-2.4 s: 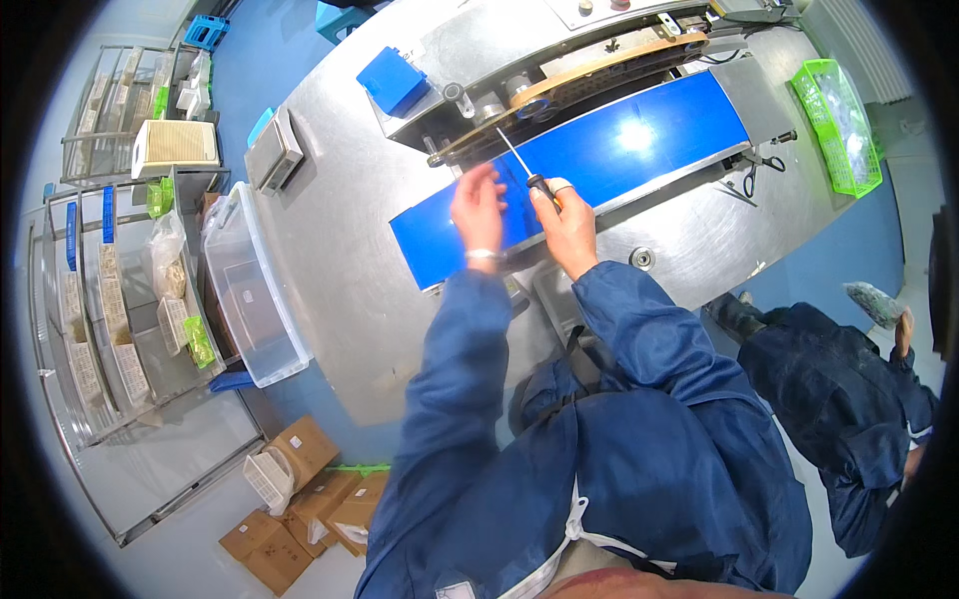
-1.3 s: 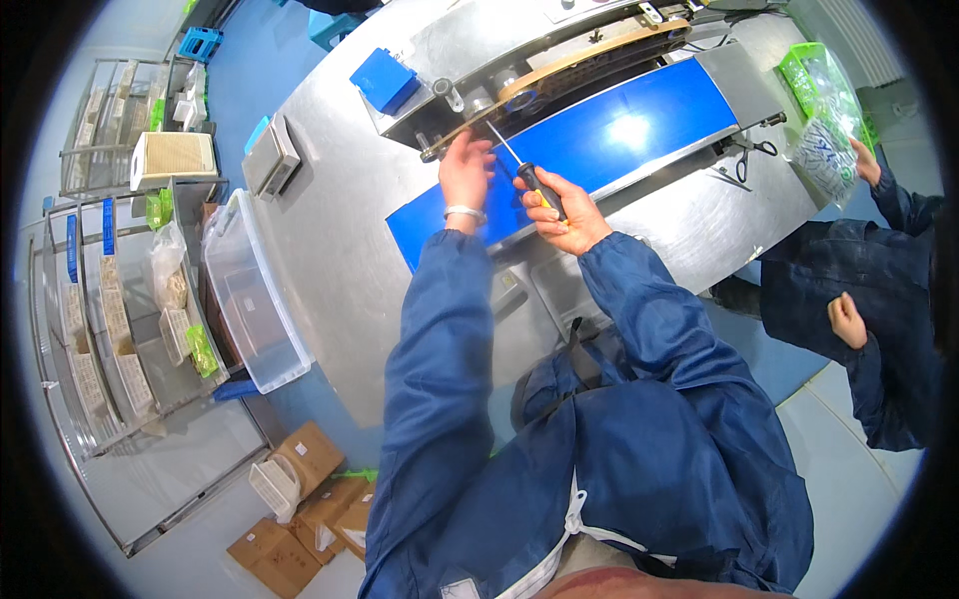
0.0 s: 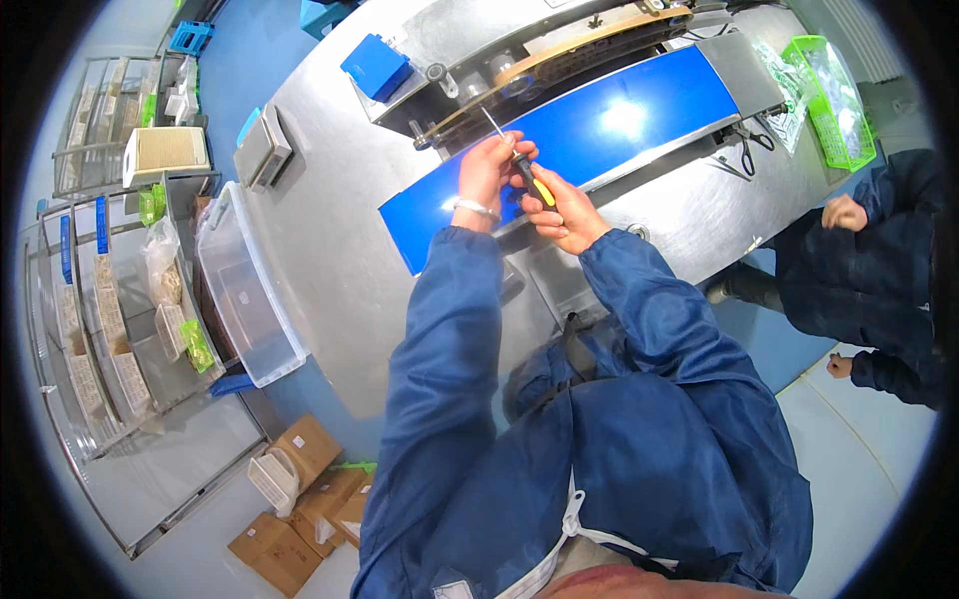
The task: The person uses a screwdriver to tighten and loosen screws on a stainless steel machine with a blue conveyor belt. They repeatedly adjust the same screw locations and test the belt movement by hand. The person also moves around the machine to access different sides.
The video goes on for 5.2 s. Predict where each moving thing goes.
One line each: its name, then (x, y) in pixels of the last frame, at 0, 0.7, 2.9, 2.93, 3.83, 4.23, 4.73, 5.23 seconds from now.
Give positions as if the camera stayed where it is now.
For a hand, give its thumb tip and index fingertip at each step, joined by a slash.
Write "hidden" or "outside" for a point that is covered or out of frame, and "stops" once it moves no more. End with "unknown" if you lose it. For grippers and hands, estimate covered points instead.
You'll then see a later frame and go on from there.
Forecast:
screwdriver with black and orange handle: (521, 162) (690, 228) (689, 197) stops
long stainless steel cover: (506, 282) (506, 282) (506, 282) (506, 282) (506, 282) (435, 339) (450, 331) (453, 366)
left hand: (510, 133)/(520, 134) (502, 299)/(512, 294) (502, 313)/(511, 310) (502, 314)/(511, 311) (469, 332)/(451, 329) (394, 369)/(382, 375) (379, 369)/(377, 373) (378, 410)/(384, 408)
right hand: (536, 165)/(518, 183) (689, 240)/(694, 226) (638, 238)/(639, 226) (637, 239)/(638, 227) (620, 251)/(621, 238) (577, 266)/(579, 257) (525, 252)/(535, 242) (520, 272)/(533, 279)

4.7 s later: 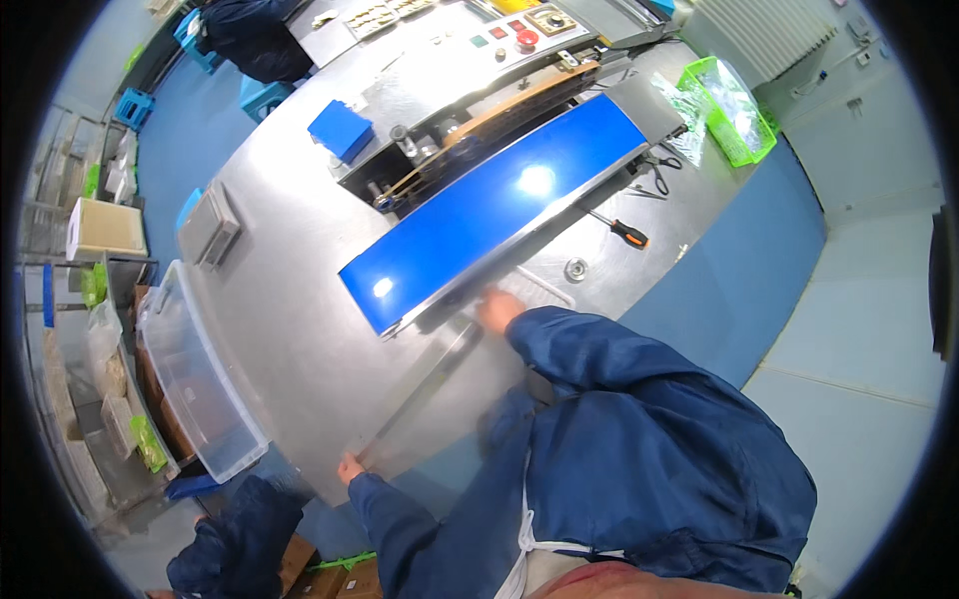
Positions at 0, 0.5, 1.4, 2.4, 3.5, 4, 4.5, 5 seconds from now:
long stainless steel cover: (424, 382) (424, 399) (482, 129) (482, 124) (484, 127) (481, 123) stops
left hand: (346, 449)/(344, 454) (354, 489)/(359, 487) (360, 218)/(349, 216) (355, 203)/(343, 201) stops
right hand: (476, 306)/(483, 296) (476, 322)/(488, 328) (607, 63)/(607, 68) (603, 56)/(603, 61) stops

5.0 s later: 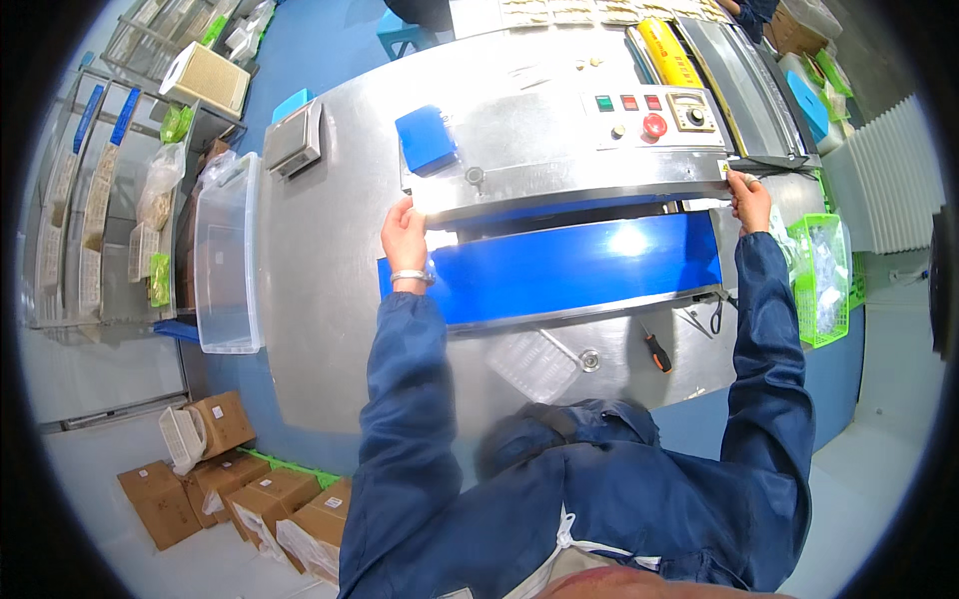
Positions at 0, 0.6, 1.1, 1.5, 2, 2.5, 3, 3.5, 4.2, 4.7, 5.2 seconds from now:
left hand: (421, 210)/(413, 200) (420, 207)/(412, 197) (420, 209)/(415, 199) (419, 204)/(410, 195) (389, 217)/(386, 211) (438, 258)/(429, 241) (436, 262)/(413, 238) (456, 246)/(427, 211) (431, 286)/(419, 268) (419, 331)/(418, 322) (420, 361)/(421, 354)
right hand: (728, 171)/(725, 174) (729, 171)/(727, 175) (731, 172)/(729, 177) (730, 173)/(728, 177) (723, 269)/(719, 270) (716, 204)/(734, 196) (711, 187)/(718, 183) (712, 183)/(715, 181) (723, 242)/(717, 242) (710, 324)/(706, 325) (692, 320)/(697, 318)

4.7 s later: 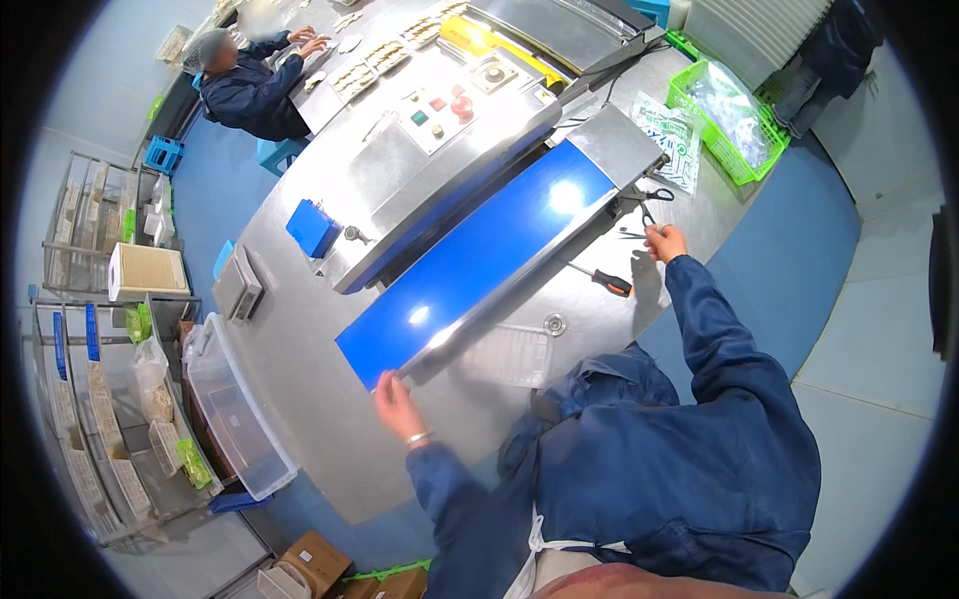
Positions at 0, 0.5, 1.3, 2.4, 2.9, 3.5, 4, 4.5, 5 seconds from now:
left hand: (393, 379)/(391, 372) (411, 404)/(411, 399) (460, 417)/(465, 417) (468, 413)/(468, 411) (484, 389)/(484, 378) (455, 375)/(469, 370) (458, 373)/(468, 365) (487, 388)/(492, 383) (473, 383)/(478, 378)
right hand: (646, 228)/(644, 231) (631, 236)/(637, 232) (618, 225)/(629, 221) (617, 235)/(618, 240) (493, 380)/(489, 374) (470, 372)/(465, 365) (468, 373)/(461, 365) (525, 337)/(519, 326) (614, 283)/(616, 269)

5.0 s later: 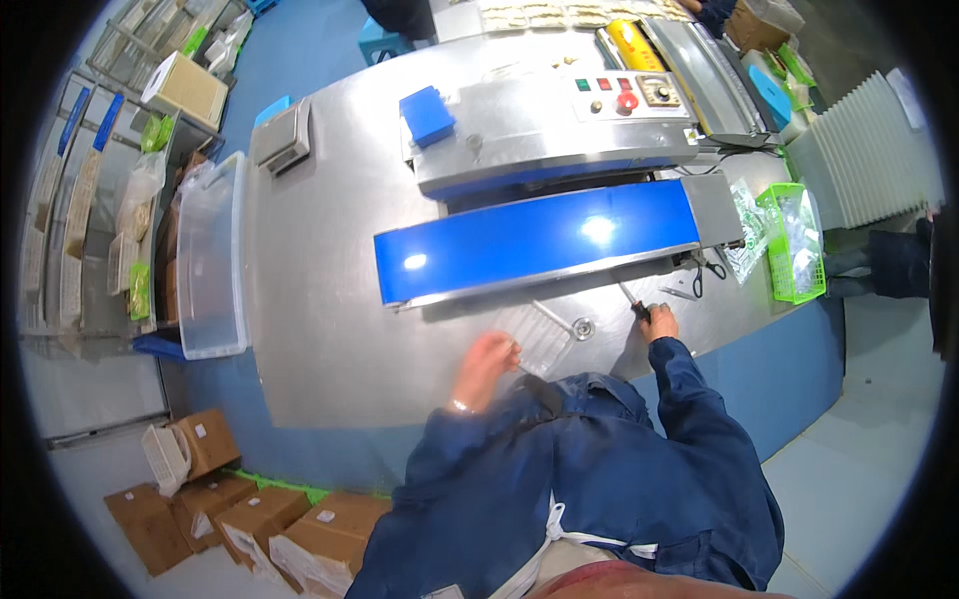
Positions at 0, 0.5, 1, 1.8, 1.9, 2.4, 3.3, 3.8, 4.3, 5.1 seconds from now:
screwdriver with black and orange handle: (637, 305) (603, 335) (592, 317) (581, 275) (577, 253) (521, 138) (495, 132) (479, 131) (500, 125) (513, 127)
left hand: (506, 345)/(510, 342) (495, 333)/(492, 328) (494, 315)/(493, 307) (505, 290)/(499, 283) (506, 272)/(500, 265) (489, 174)/(483, 166) (482, 164)/(477, 163) (474, 172)/(469, 163) (481, 167)/(471, 159) (483, 167)/(477, 161)
right hand: (642, 320)/(649, 310) (619, 342)/(613, 331) (614, 325)/(606, 311) (606, 282)/(599, 261) (603, 259)/(596, 238) (541, 140)/(548, 126) (508, 125)/(512, 116) (493, 121)/(497, 117) (516, 122)/(523, 112) (527, 127)/(537, 117)

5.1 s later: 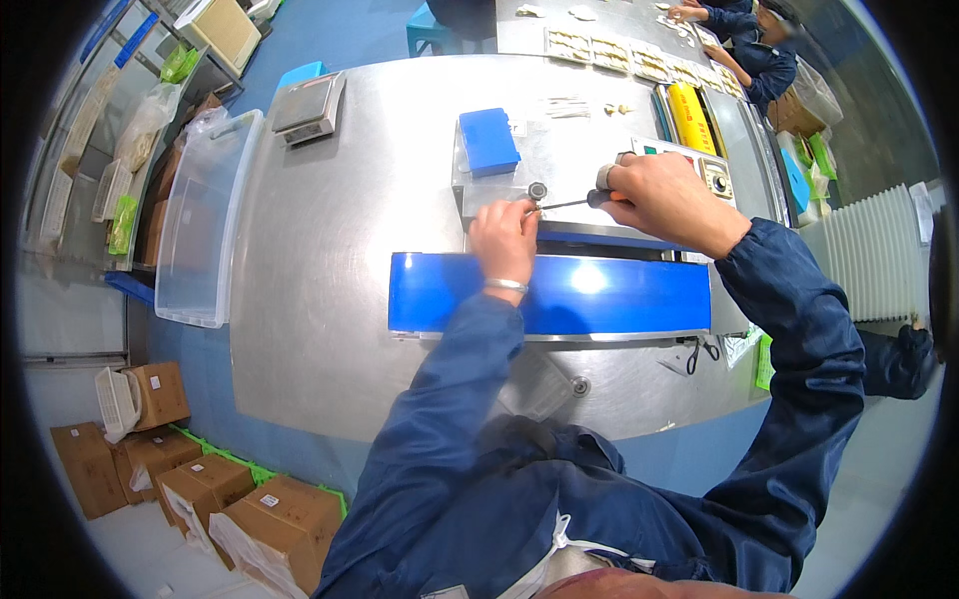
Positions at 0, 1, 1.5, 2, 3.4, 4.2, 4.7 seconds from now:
screwdriver with black and orange handle: (595, 198) (595, 197) (583, 193) (571, 191) (545, 179) (543, 141) hidden
right hand: (609, 203)/(621, 194) (608, 202)/(622, 193) (598, 195)/(610, 188) (592, 188)/(595, 181) (573, 184)/(575, 167) (563, 181)/(562, 166) (539, 164)/(546, 151)

